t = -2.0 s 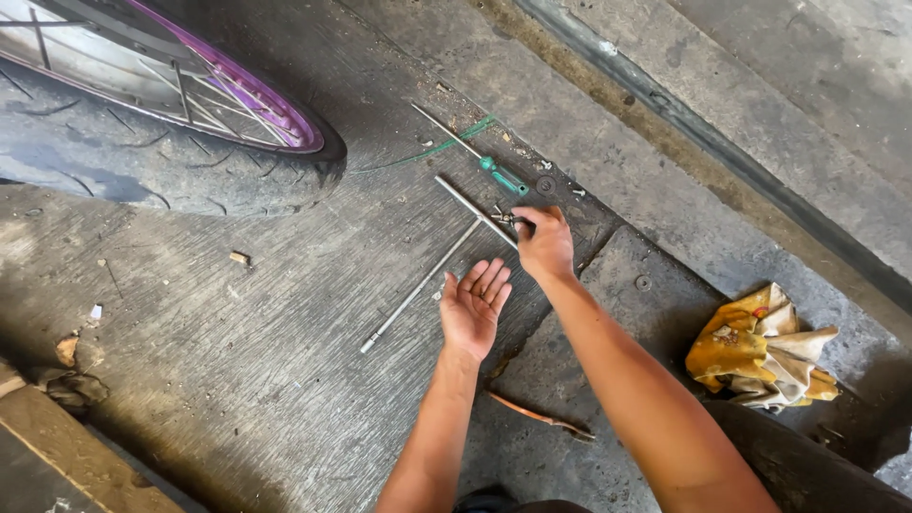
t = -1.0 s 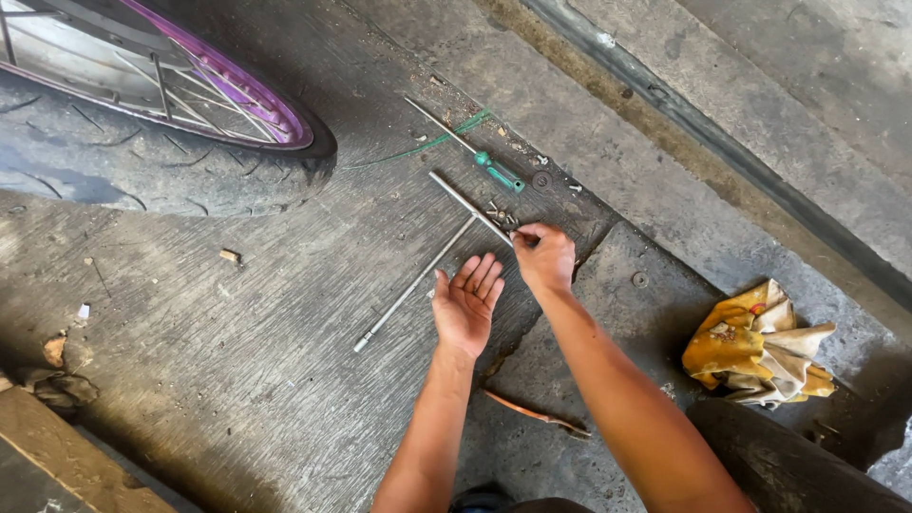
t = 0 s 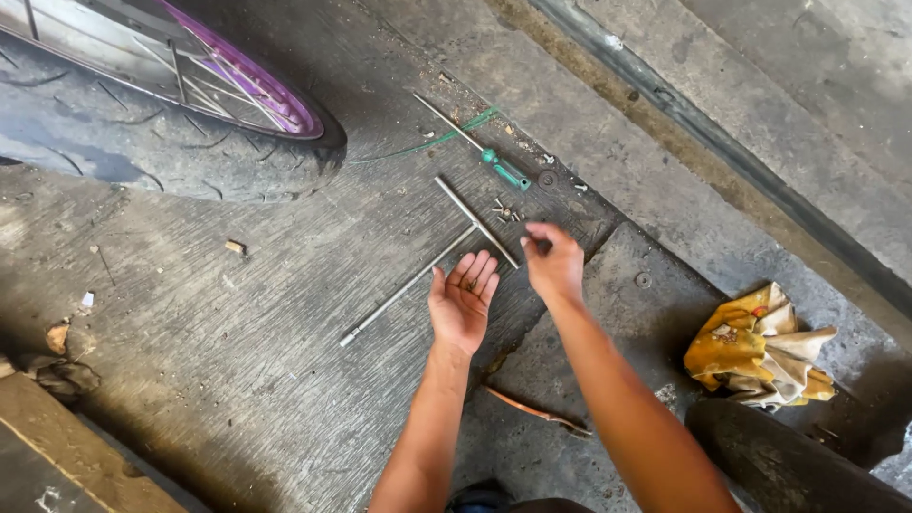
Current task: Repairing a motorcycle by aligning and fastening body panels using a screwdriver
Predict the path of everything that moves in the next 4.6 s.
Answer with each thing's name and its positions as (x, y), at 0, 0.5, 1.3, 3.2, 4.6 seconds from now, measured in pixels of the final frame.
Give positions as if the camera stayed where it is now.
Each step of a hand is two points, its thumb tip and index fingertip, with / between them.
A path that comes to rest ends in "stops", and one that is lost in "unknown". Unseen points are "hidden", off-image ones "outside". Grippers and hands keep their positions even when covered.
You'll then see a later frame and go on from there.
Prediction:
green-handled screwdriver: (480, 148) (480, 148) (480, 148) hidden outside
left hand: (433, 266)/(470, 256) (428, 270)/(472, 255) (481, 251)/(489, 268) outside outside
right hand: (525, 244)/(524, 233) (523, 240)/(523, 236) (546, 381)/(545, 371) unknown

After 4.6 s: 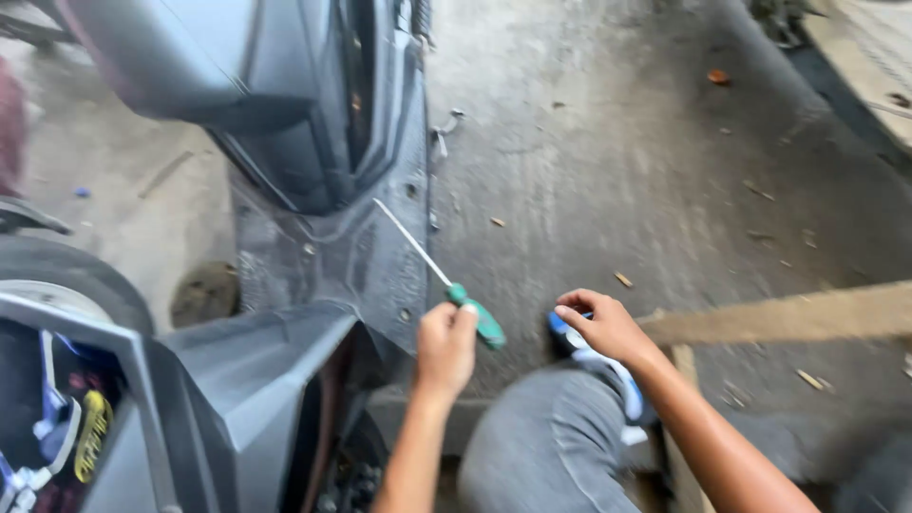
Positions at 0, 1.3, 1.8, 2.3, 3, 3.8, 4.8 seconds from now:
green-handled screwdriver: (446, 282) outside outside outside (98, 204) (189, 146) (358, 230)
handful of small screws: hidden hidden (197, 296) (232, 261) (328, 283) hidden (369, 313)
left hand: (474, 315)/(475, 336) (246, 303)/(225, 304) (179, 340)/(149, 291) (224, 267)/(192, 267) (313, 302)/(289, 289) (342, 357)/(333, 352) (370, 307)/(363, 309)
right hand: (565, 319)/(561, 312) (115, 161)/(51, 127) (66, 149)/(76, 116) (126, 155)/(123, 133) (146, 188)/(185, 168) (274, 132)/(283, 167) (399, 230)/(396, 239)

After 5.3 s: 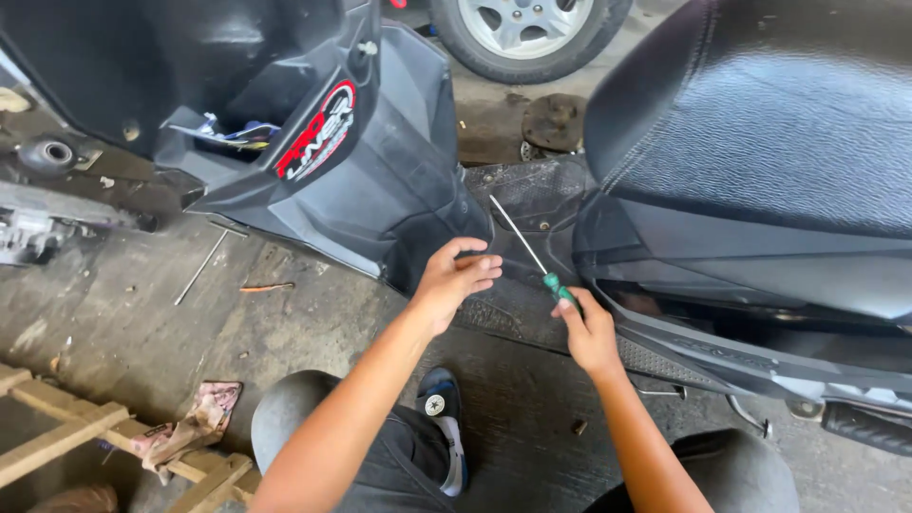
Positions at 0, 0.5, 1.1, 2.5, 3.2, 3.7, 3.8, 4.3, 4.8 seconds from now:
green-handled screwdriver: (543, 271) (550, 310) (555, 308) (270, 252) (265, 240) (280, 236) (282, 237) (294, 233) (285, 239)
small metal screw: hidden (435, 265) (429, 261) (123, 168) (139, 170) (115, 167) stops
left hand: (486, 262)/(483, 248) (430, 260)/(436, 252) (429, 261)/(439, 252) (151, 178)/(151, 216) (160, 188)/(160, 220) (285, 246)/(286, 203) (303, 257)/(294, 203) (309, 259)/(297, 208) (300, 261)/(304, 218)
right hand: (566, 306)/(557, 297) (573, 334)/(574, 314) (583, 331)/(581, 316) (322, 302)/(314, 267) (316, 284)/(309, 254) (341, 264)/(337, 268) (344, 257)/(344, 281) (379, 263)/(386, 284) (374, 265)/(379, 307)

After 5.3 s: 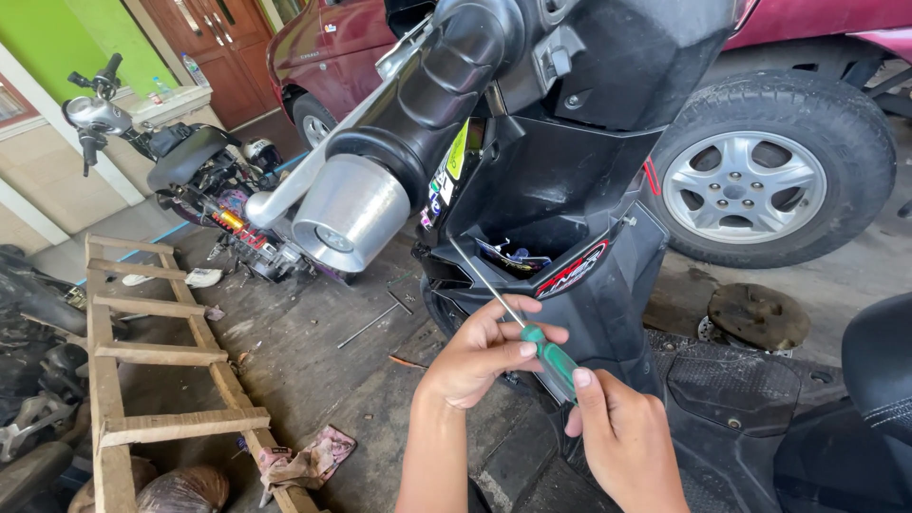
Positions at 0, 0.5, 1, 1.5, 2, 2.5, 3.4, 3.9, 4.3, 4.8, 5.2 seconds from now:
green-handled screwdriver: (522, 323) (519, 325) (520, 324) (521, 328) (522, 326) (515, 328) (545, 347) (580, 370) (738, 446) outside (715, 495)
left hand: (530, 348)/(538, 308) (531, 350)/(536, 314) (531, 346)/(535, 319) (529, 350)/(536, 318) (484, 314)/(492, 309) (436, 277)/(422, 227) (486, 171)/(446, 131) (496, 158)/(459, 122) (638, 389)/(645, 385) (602, 433)/(605, 417) (597, 434)/(601, 432)
right hand: (583, 378)/(572, 412) (585, 376)/(572, 423) (579, 384)/(568, 421) (569, 388)/(568, 405) (555, 375)/(566, 359) (529, 362)/(546, 341) (562, 388)/(571, 368) (605, 418)/(604, 400) (762, 495)/(752, 475) outside outside

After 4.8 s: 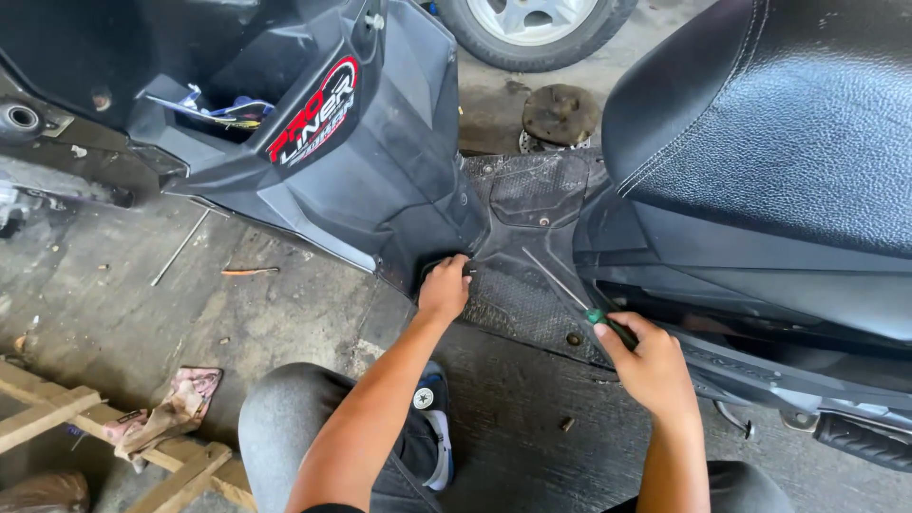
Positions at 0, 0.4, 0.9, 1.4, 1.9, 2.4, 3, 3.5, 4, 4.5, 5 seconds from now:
green-handled screwdriver: (584, 306) (553, 299) (539, 274) (536, 277) (562, 309) (529, 310) (405, 115) (344, 48) (338, 37) (329, 28) (306, 8)
small metal screw: hidden hidden hidden (468, 260) (439, 257) (394, 273) (92, 18) (103, 27) (97, 26) (81, 35) (81, 35)
left hand: (465, 279)/(465, 264) (463, 281)/(466, 278) (463, 269)/(464, 271) (466, 263)/(470, 271) (434, 267)/(442, 256) (391, 283)/(397, 266) (106, 50)/(111, 17) (122, 57)/(135, 16) (121, 53)/(129, 11) (196, 57)/(174, 4) (197, 46)/outside
right hand: (601, 333)/(602, 325) (573, 326)/(571, 315) (558, 295)/(557, 290) (556, 296)/(556, 288) (597, 332)/(589, 317) (565, 322)/(557, 304) (489, 168)/(481, 114) (437, 86)/(425, 39) (431, 81)/(415, 31) (418, 58)/outside outside/(516, 1)

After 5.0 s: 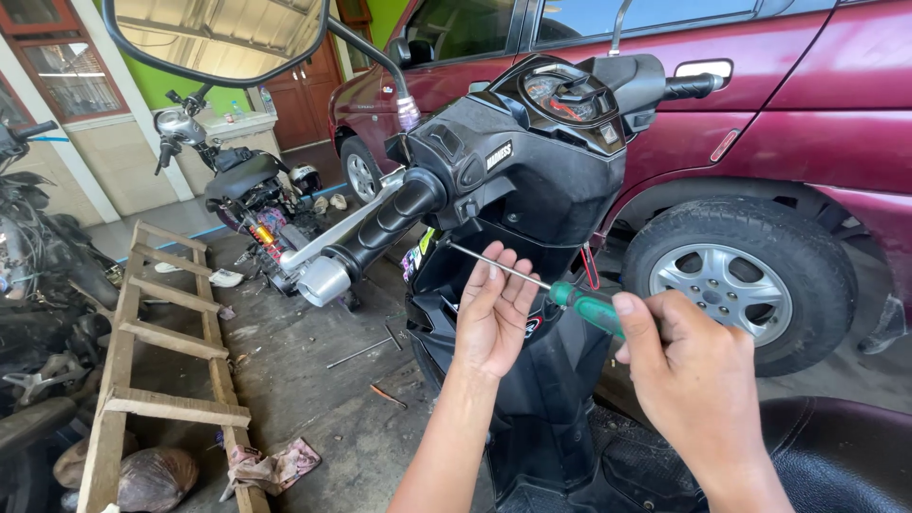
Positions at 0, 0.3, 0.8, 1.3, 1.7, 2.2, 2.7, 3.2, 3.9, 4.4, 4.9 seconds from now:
left hand: (493, 272)/(497, 249) (490, 270)/(495, 255) (491, 267)/(498, 246) (489, 269)/(494, 252) (485, 268)/(491, 253) (468, 273)/(462, 275) (457, 262)/(445, 235) stops
right hand: (629, 306)/(632, 329) (616, 338)/(633, 307) (621, 332)/(642, 311) (614, 325)/(636, 314) (608, 330)/(635, 313) (618, 303)/(640, 326) (601, 325)/(624, 330) (589, 295)/(589, 317) (604, 320)/(594, 285) (600, 313)/(583, 292) (563, 309)/(583, 297)

